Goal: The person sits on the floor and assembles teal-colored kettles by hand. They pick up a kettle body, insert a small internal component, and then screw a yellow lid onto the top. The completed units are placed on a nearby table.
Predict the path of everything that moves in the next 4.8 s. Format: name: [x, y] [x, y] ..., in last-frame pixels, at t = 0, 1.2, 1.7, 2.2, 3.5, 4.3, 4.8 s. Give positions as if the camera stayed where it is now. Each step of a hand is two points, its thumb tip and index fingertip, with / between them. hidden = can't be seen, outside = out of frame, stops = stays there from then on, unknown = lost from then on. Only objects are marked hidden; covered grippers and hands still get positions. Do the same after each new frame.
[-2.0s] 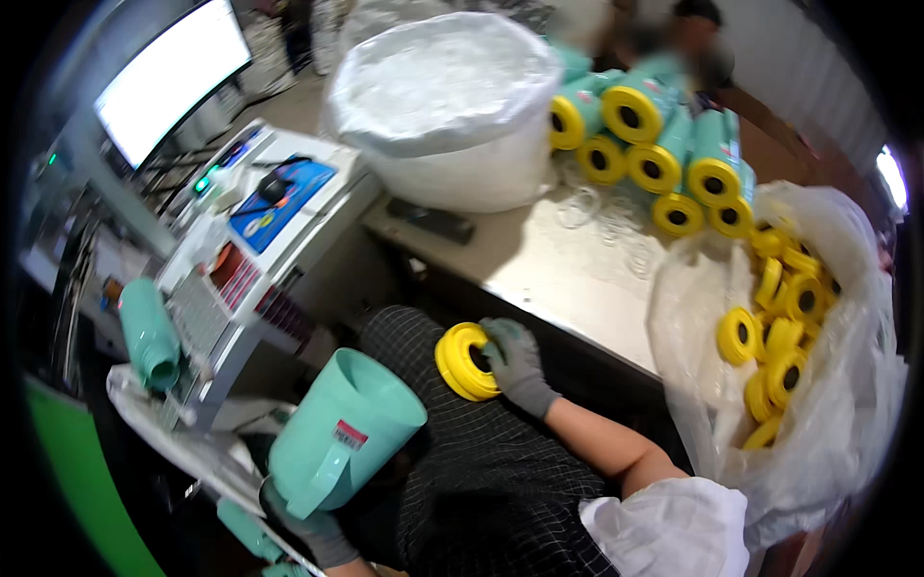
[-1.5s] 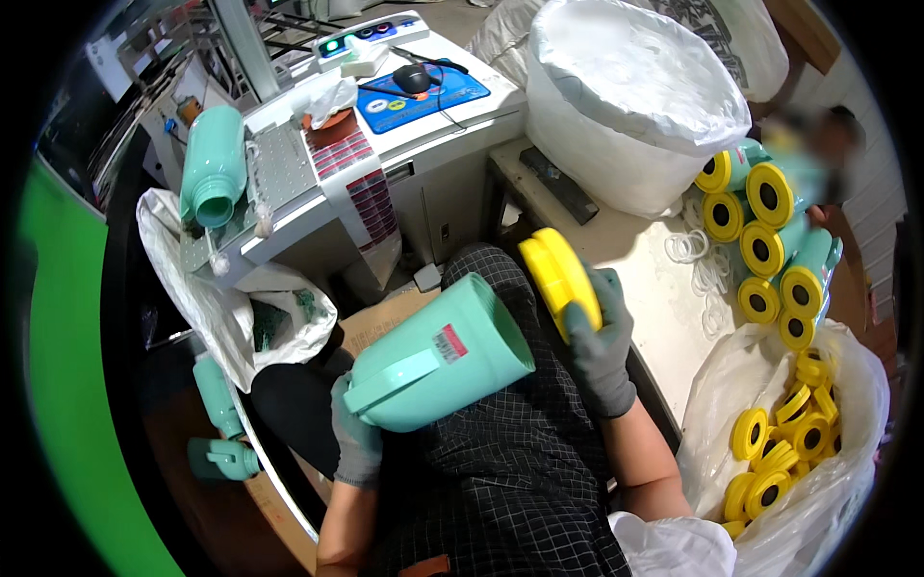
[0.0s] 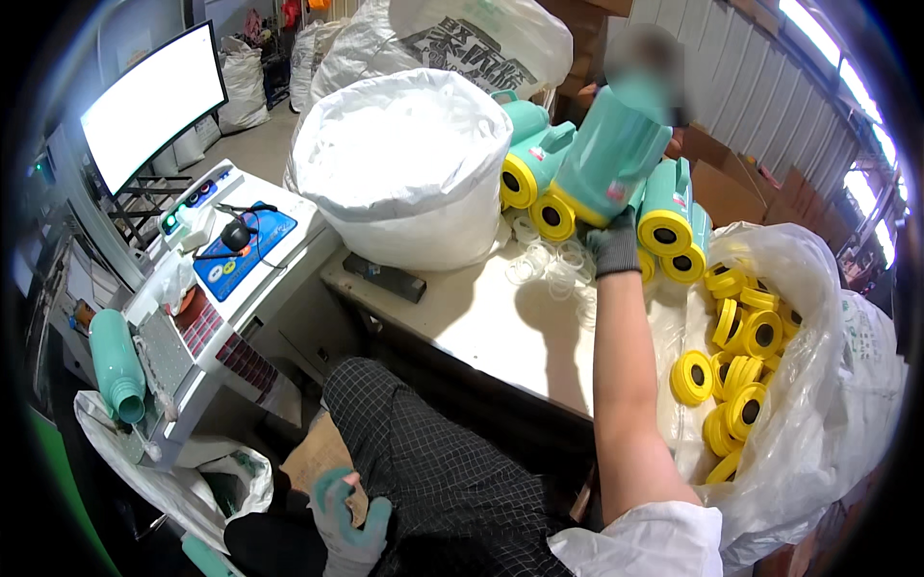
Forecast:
teal kettle body: [612, 151] [584, 169] stops
teal kettle body: hidden outside outside [297, 551] [331, 576] outside [364, 555]
left hand: [377, 505]/[351, 480] outside outside outside outside/[343, 523] outside/[355, 558] [396, 566]/[360, 526]
right hand: [624, 191]/[604, 178] [407, 456]/[397, 427] [368, 481]/[359, 451] [313, 563]/[302, 548] [455, 538]/[444, 532] [313, 490]/[308, 484] [510, 318]/[507, 307]

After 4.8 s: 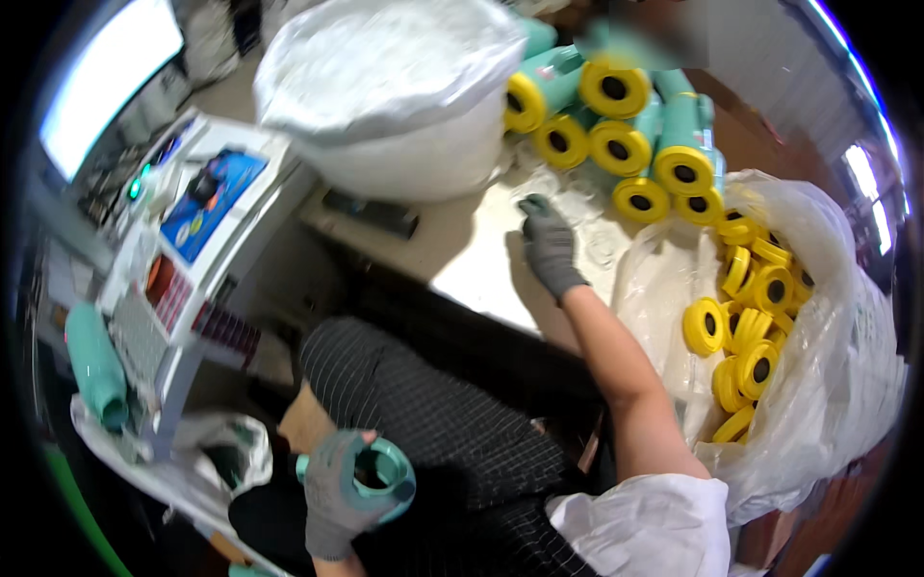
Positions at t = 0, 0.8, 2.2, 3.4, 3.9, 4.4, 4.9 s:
teal kettle body: [368, 479] [359, 479] [333, 501] [324, 491] [325, 489] [327, 495] [405, 462]
left hand: [403, 489]/[365, 442] [401, 477]/[344, 428] [369, 510]/[342, 503] [318, 493]/[295, 478] [316, 499]/[300, 485] [312, 490]/[300, 483] [389, 462]/[331, 438]
right hand: [520, 222]/[517, 211] [479, 243]/[484, 231] [367, 507]/[345, 493] [348, 506]/[338, 494] [339, 510]/[328, 497] [350, 522]/[337, 504] [461, 474]/[437, 384]

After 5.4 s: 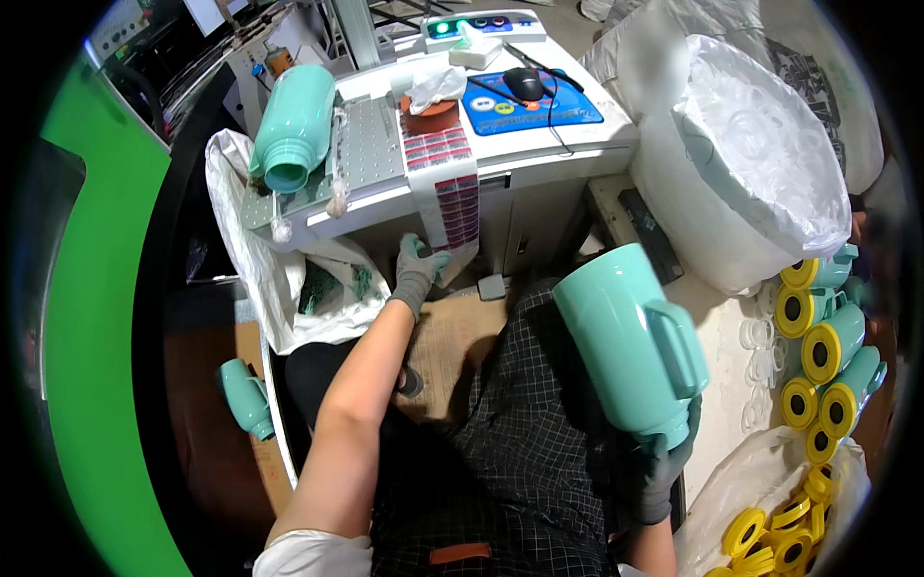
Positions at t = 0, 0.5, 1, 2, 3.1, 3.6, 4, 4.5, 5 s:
teal kettle body: [632, 343] [609, 343] [608, 351] [583, 360] [576, 369] [569, 366] [568, 369] [572, 348] [552, 186]
strip of red labels: [449, 195] [461, 219] [448, 217] [450, 199] stops
small red sticker: hidden hidden hidden [539, 338] hidden hidden hidden [560, 308] [515, 113]
left hand: [444, 252]/[419, 239] [452, 298]/[437, 276] [419, 302]/[414, 291] [522, 330]/[527, 329] [504, 319]/[491, 281] [488, 321]/[481, 285] [487, 323]/[479, 291] [465, 325]/[426, 275] [291, 182]/[306, 151]
right hand: [664, 438]/[689, 386] [617, 430]/[676, 390] [576, 441]/[642, 398] [568, 450]/[637, 405] [562, 455]/[618, 405] [560, 454]/[614, 401] [561, 457]/[614, 404] [594, 444]/[642, 381] [598, 295]/[658, 221]

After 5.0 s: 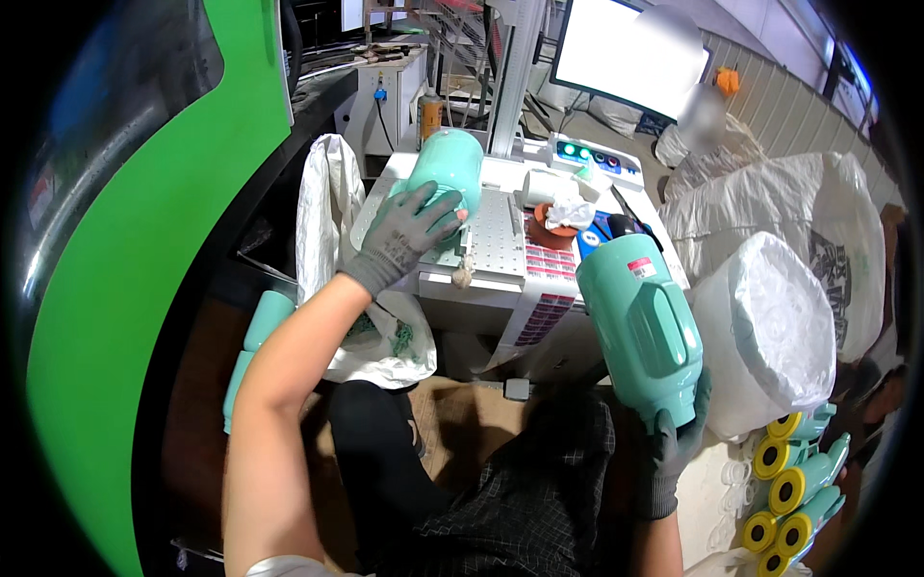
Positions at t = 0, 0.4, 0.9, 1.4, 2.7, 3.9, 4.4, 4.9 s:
teal kettle body: [641, 329] [491, 198] [445, 176] [460, 197] stops
teal kettle body: [445, 176] [435, 456] [449, 486] [495, 498] [559, 460] [574, 474] [666, 534] [665, 539]
yellow screw lid: hidden hidden hidden hidden [617, 442] [643, 494] [673, 553] [666, 553]
left hand: [429, 231]/[462, 215] [469, 485]/[439, 405] [469, 493]/[462, 432] [454, 486]/[445, 424] [441, 407]/[462, 398] [451, 404]/[451, 384] [519, 453]/[516, 426] [504, 462]/[507, 422]
right hand: [662, 416]/[704, 373] [496, 273]/[526, 204] [438, 231]/[427, 189] [413, 307]/[429, 255] [636, 477]/[670, 448] [713, 512]/[699, 468] [708, 506]/[701, 460] [655, 495]/[635, 473]

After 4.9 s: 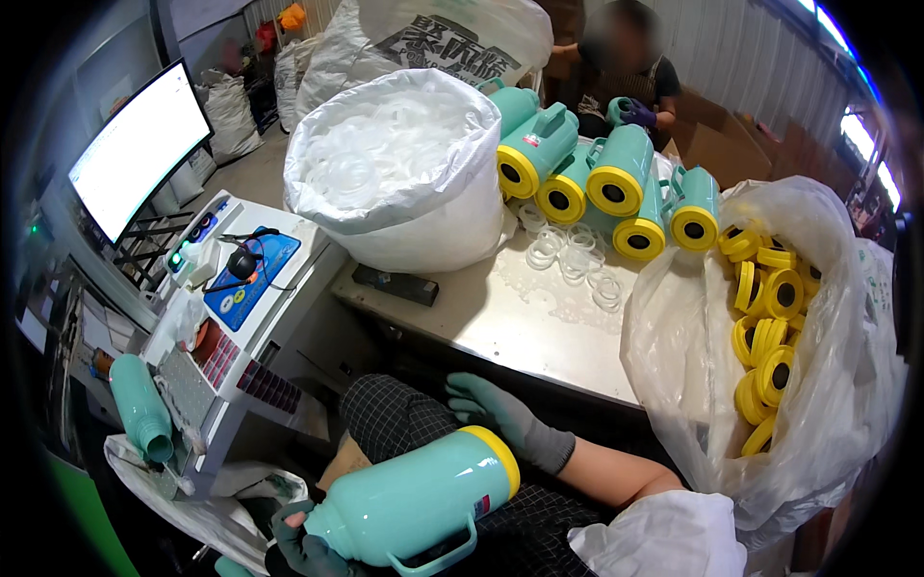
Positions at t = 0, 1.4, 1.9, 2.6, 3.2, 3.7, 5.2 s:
teal kettle body: [411, 499] hidden hidden [695, 171] stops
yellow screw lid: [494, 457] hidden hidden [699, 202] stops
teal kettle body: outside outside outside outside [408, 534] [410, 539] [442, 562]
left hand: [310, 535]/[289, 507] [308, 566]/[291, 572] outside outside [447, 541]/[392, 482] [471, 543]/[440, 486] outside/[458, 526]
right hand: [473, 382]/[448, 382] [473, 415]/[459, 405] [415, 510]/[402, 498] [339, 564]/[299, 518] [438, 541]/[418, 535] [439, 531]/[432, 528] outside

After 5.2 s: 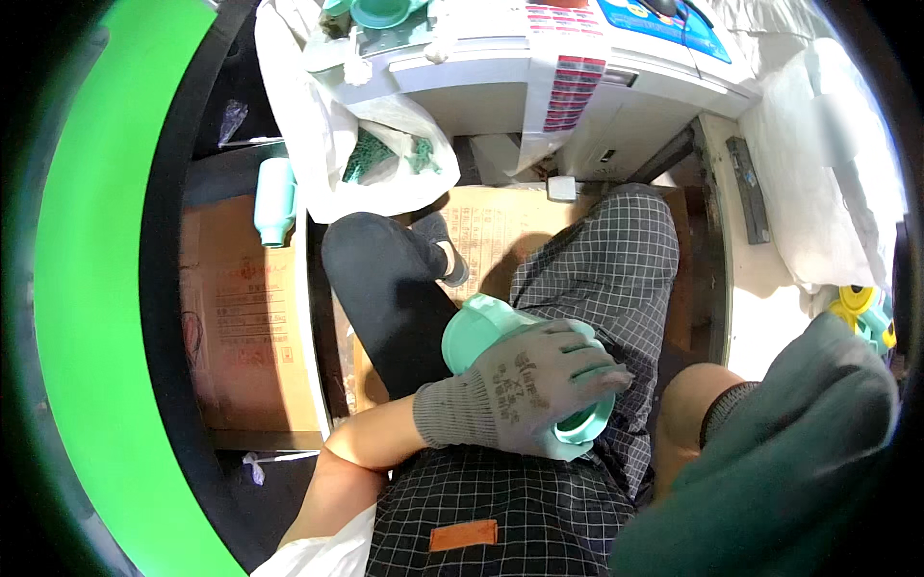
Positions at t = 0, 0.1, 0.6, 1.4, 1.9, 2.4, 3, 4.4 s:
teal kettle body: [520, 368] [519, 377] [513, 314] [566, 384] [588, 381] [575, 372] [570, 363] [517, 334]
bunch of translucent white rings: hidden hidden hidden [811, 346] [803, 352] [790, 346] [784, 345] [780, 348]
left hand: [564, 454]/[623, 385] [568, 453]/[624, 386] [576, 443]/[627, 381] [590, 420]/[632, 374] [612, 411]/[662, 373] [603, 406]/[654, 365] [599, 399]/[645, 350] [546, 362]/[564, 268]
right hand: [531, 471]/[488, 442] [534, 477]/[492, 445] [494, 536]/[427, 486] [801, 306]/[821, 312] [777, 331]/[790, 324] [807, 314]/[808, 317] [806, 331]/[813, 334] [770, 417]/[771, 416]

